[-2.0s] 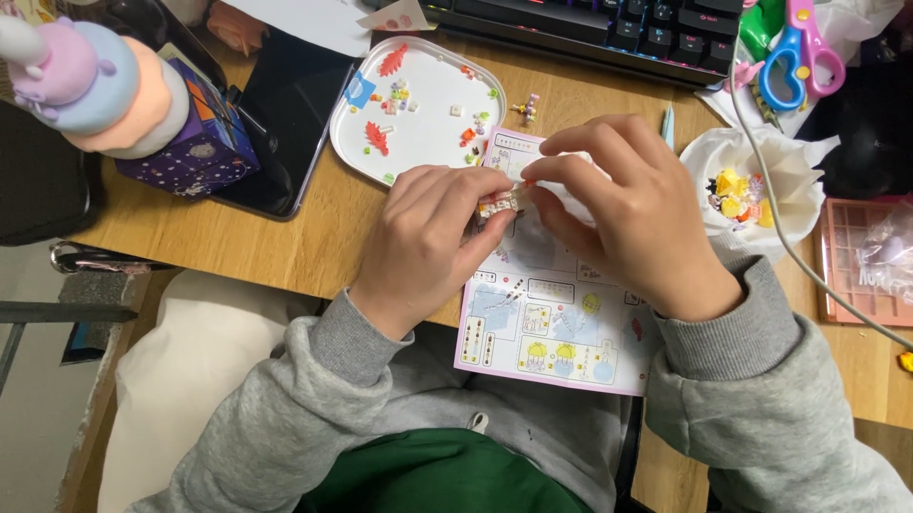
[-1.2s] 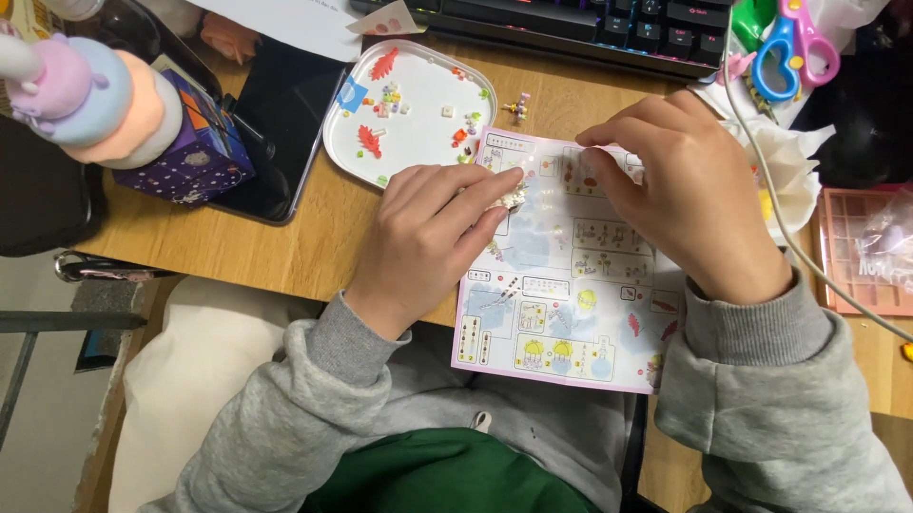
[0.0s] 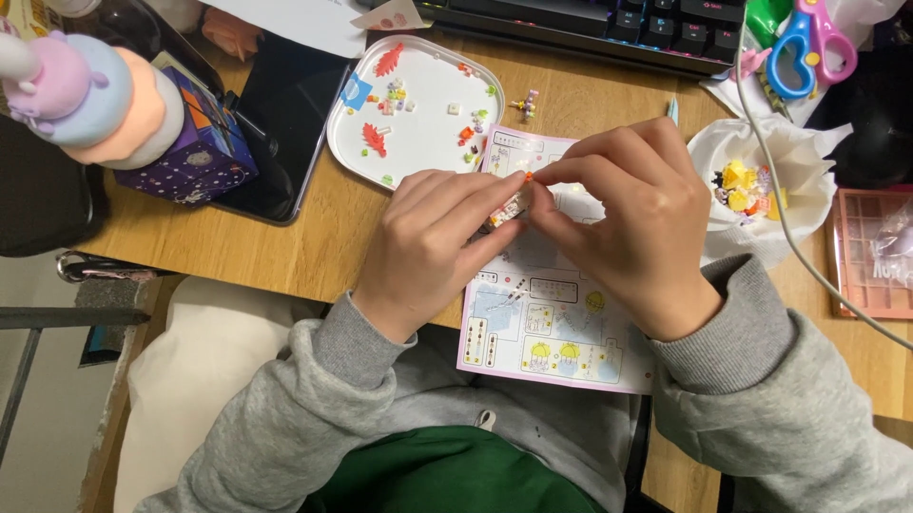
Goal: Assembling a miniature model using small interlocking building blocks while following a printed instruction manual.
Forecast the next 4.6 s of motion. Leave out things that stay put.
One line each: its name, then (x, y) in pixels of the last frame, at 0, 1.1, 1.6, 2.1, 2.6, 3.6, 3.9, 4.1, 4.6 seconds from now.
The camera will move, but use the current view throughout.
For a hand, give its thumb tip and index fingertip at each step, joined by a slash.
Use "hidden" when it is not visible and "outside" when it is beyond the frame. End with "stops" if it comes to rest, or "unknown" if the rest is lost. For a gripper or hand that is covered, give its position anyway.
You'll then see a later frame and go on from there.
white and red miniature block model: (509, 208) (497, 193) (491, 188) (496, 192) stops
tiny white rod piece: hidden hidden hidden (564, 158) (531, 197) (523, 224) (521, 232) (521, 232) (527, 227)
left hand: (516, 217)/(521, 179) (508, 208)/(504, 160) (497, 200)/(494, 156) (506, 203)/(500, 169) (524, 201)/(518, 203) (515, 224)/(508, 226) (514, 230)/(503, 234) (513, 231)/(504, 233) (518, 232)/(508, 224)
right hand: (529, 169)/(541, 177) (598, 164)/(601, 153) (610, 151)/(622, 148) (578, 152)/(569, 154) (543, 196)/(530, 187) (538, 220)/(524, 213) (533, 236)/(531, 223) (531, 234)/(528, 222) (542, 223)/(534, 212)

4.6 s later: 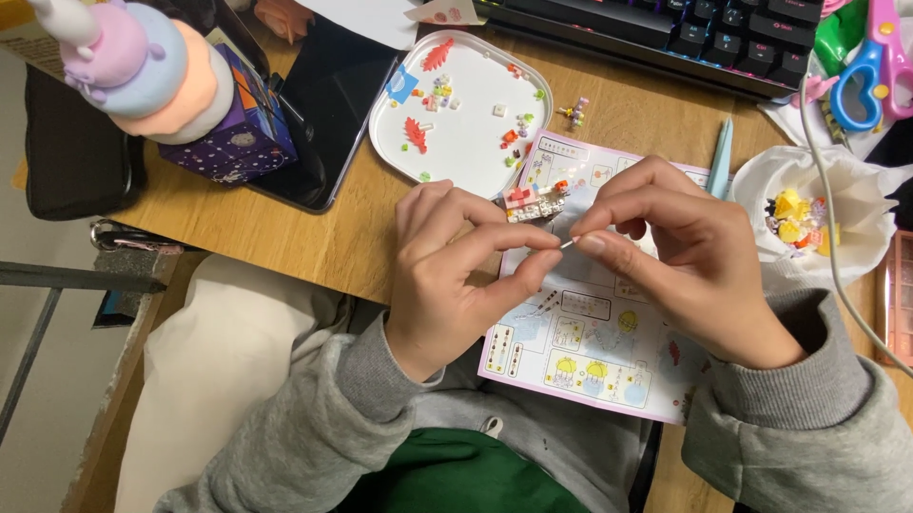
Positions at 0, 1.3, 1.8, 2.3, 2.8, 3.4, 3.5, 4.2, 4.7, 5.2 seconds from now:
white and red miniature block model: (534, 204) (527, 204) (530, 201) (485, 185) (546, 227) (543, 231) (547, 232) (551, 251) stops
purple, green and yellow block flower sprig: (573, 113) (573, 113) (573, 113) (573, 113) (573, 113) (574, 145) (575, 151) (576, 199) (561, 212) (546, 218)
tiny white rod piece: (568, 244) (547, 193) hidden hidden hidden hidden hidden hidden hidden hidden
left hand: (559, 248)/(549, 239) (533, 223)/(539, 177) (530, 224)/(536, 173) (485, 197)/(481, 149) (540, 247)/(554, 208) (539, 246)/(548, 206) (537, 238)/(546, 205) (551, 202)/(575, 177) (547, 226)/(564, 198) (531, 227)/(558, 199)
right hand: (583, 241)/(576, 229) (557, 191)/(570, 186) (562, 181)/(581, 180) (645, 190)/(646, 181) (617, 133)/(625, 121) (572, 130)/(568, 96) (575, 132)/(559, 119) (591, 208)/(590, 193) (581, 231)/(570, 212) (587, 212)/(580, 201)

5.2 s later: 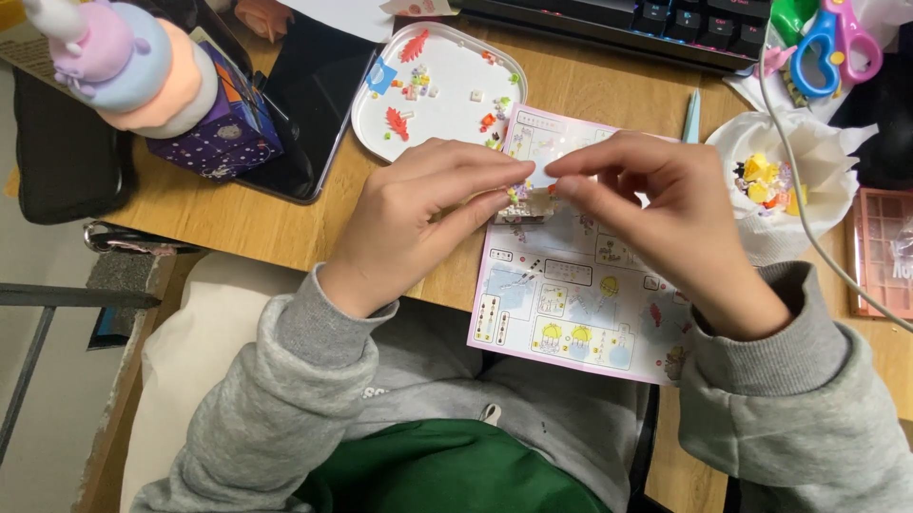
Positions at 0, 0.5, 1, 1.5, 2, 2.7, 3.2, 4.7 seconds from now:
white and red miniature block model: (525, 208) (525, 208) (525, 208) (493, 185) (485, 184) (522, 157) (562, 171) (521, 159)
purple, green and yellow block flower sprig: (521, 190) (530, 198) (540, 175) (608, 121) (636, 99) (635, 91) (583, 134) (600, 139)
left hand: (505, 196)/(528, 166) (514, 195)/(520, 191) (517, 236)/(529, 158) (487, 206)/(490, 143) (475, 201)/(479, 159) (510, 174)/(515, 102) (552, 200)/(554, 134) (516, 197)/(509, 166)
right hand: (559, 181)/(552, 171) (537, 195)/(540, 176) (547, 188)/(552, 178) (621, 127)/(646, 138) (649, 104)/(638, 84) (641, 106)/(638, 89) (586, 148)/(594, 125) (614, 137)/(603, 124)

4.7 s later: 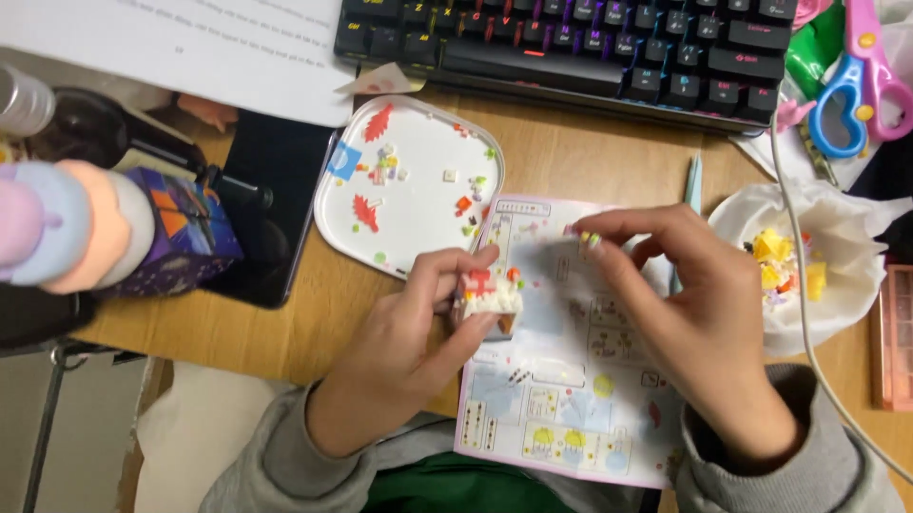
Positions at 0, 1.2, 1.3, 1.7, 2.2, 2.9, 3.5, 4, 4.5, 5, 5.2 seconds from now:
white and red miniature block model: (491, 298) (503, 324) (503, 325) (506, 332) (494, 344) (507, 358) stops
purple, green and yellow block flower sprig: (585, 238) (558, 272) (556, 270) (569, 256) (553, 273) (568, 243) (551, 267) (548, 274) (539, 292) (535, 296) (533, 286)
left hand: (491, 321)/(484, 275) (512, 333)/(517, 274) (509, 335)/(513, 271) (510, 338)/(507, 298) (486, 349)/(501, 304) (491, 288)/(506, 269) (532, 290)/(535, 286) (526, 291)/(528, 302) (537, 324)/(536, 333) (526, 325)/(525, 335) (522, 324)/(520, 344)
right hand: (600, 243)/(587, 227) (558, 292)/(580, 261) (555, 294)/(579, 235) (572, 279)/(578, 228) (552, 300)/(561, 256) (571, 257)/(575, 229) (562, 282)/(558, 242) (557, 282)/(547, 261) (558, 290)/(539, 274) (552, 300)/(534, 278) (548, 302)/(532, 265)

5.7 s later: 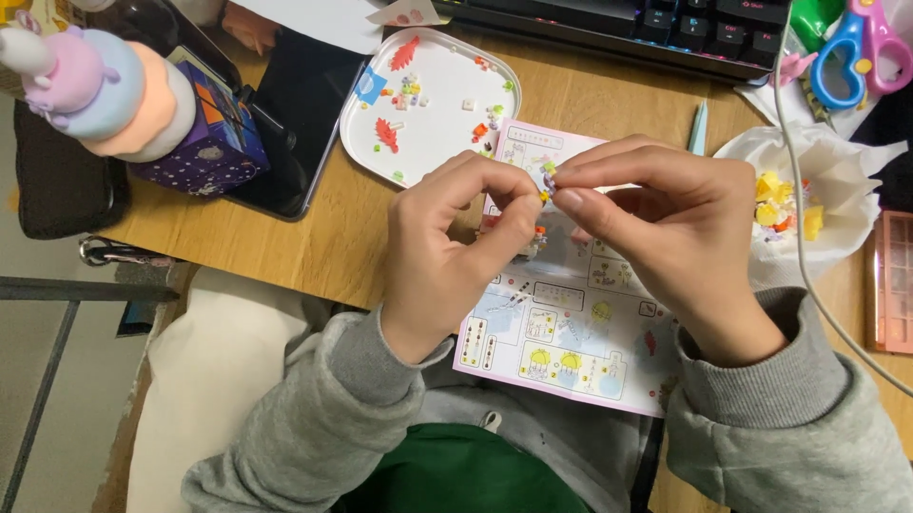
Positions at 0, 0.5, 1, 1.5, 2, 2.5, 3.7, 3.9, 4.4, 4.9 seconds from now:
white and red miniature block model: (516, 238) (516, 238) (516, 238) (516, 238) (516, 238) (516, 238) (470, 258) stops
purple, green and yellow block flower sprig: (548, 181) (564, 170) (544, 177) (573, 170) (562, 167) (553, 168) (510, 226) (497, 233) stops
left hand: (532, 199)/(532, 216) (535, 207)/(537, 189) (526, 193)/(525, 203) (543, 193)/(547, 198) (533, 192)/(540, 196) (528, 196)/(531, 197) (477, 239)/(490, 209) (479, 241)/(494, 236) (480, 240)/(489, 224) (477, 239)/(493, 223)
right hand: (559, 199)/(562, 179) (573, 179)/(579, 172) (555, 190)/(564, 175) (576, 187)/(597, 176) (567, 182)/(581, 171) (551, 186)/(566, 153) (510, 228)/(522, 218) (510, 229)/(514, 227) (517, 226)/(512, 230) (517, 231)/(522, 239)

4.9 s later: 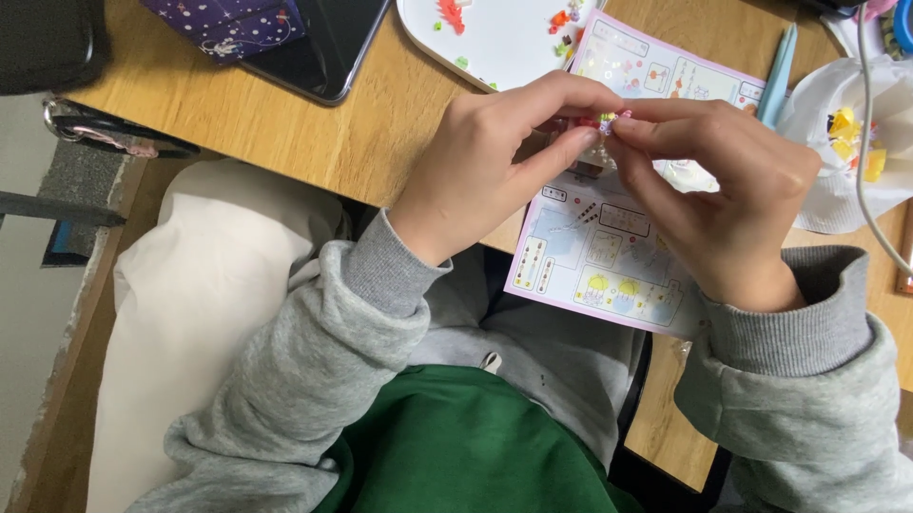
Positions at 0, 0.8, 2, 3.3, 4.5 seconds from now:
right hand: (617, 132)/(628, 139) (616, 136)/(631, 133) (627, 137)/(645, 131) (618, 140)/(634, 150) (615, 138)/(640, 159)

